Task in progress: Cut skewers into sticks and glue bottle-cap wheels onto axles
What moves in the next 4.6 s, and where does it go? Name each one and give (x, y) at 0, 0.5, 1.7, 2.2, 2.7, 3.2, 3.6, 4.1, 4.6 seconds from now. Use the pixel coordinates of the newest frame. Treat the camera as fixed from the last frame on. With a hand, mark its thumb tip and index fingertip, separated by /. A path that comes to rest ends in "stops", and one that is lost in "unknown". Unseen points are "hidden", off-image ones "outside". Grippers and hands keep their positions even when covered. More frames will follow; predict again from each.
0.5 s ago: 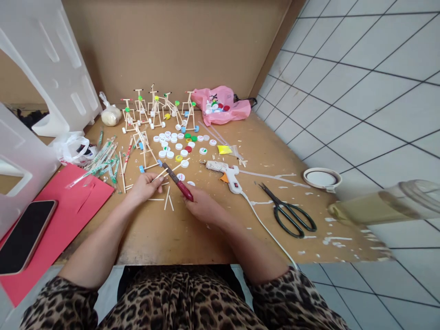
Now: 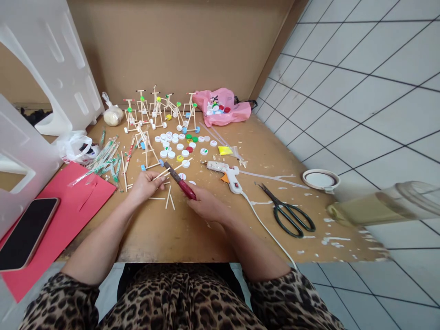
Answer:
left hand: (167, 177)/(163, 189) (164, 177)/(162, 187) (166, 177)/(164, 187) (165, 177)/(163, 186) (163, 177)/(163, 186) (168, 176)/(163, 188) (170, 176)/(164, 184) (172, 170)/(161, 180) (168, 170)/(161, 179)
right hand: (193, 203)/(175, 191) (191, 201)/(178, 195) (192, 202)/(176, 191) (193, 202)/(175, 187) (192, 201)/(174, 187) (188, 202)/(173, 180) (186, 198)/(178, 186) (187, 194)/(185, 191) (187, 197)/(185, 191)

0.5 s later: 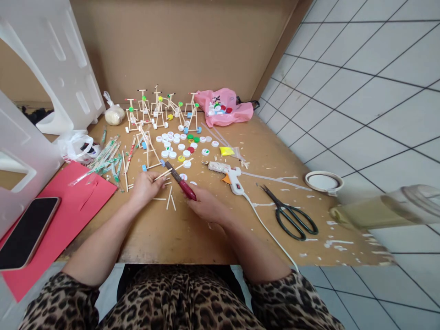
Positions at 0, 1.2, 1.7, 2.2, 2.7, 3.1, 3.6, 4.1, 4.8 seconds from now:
left hand: (165, 177)/(163, 187) (167, 177)/(165, 187) (166, 177)/(164, 187) (164, 178)/(164, 186) (170, 177)/(164, 188) (171, 176)/(165, 185) (174, 170)/(162, 180) (169, 171)/(162, 179) (168, 171)/(162, 181)
right hand: (192, 202)/(179, 195) (193, 203)/(177, 192) (194, 202)/(176, 188) (193, 202)/(175, 188) (190, 203)/(175, 180) (187, 199)/(179, 187) (188, 195)/(186, 192) stops

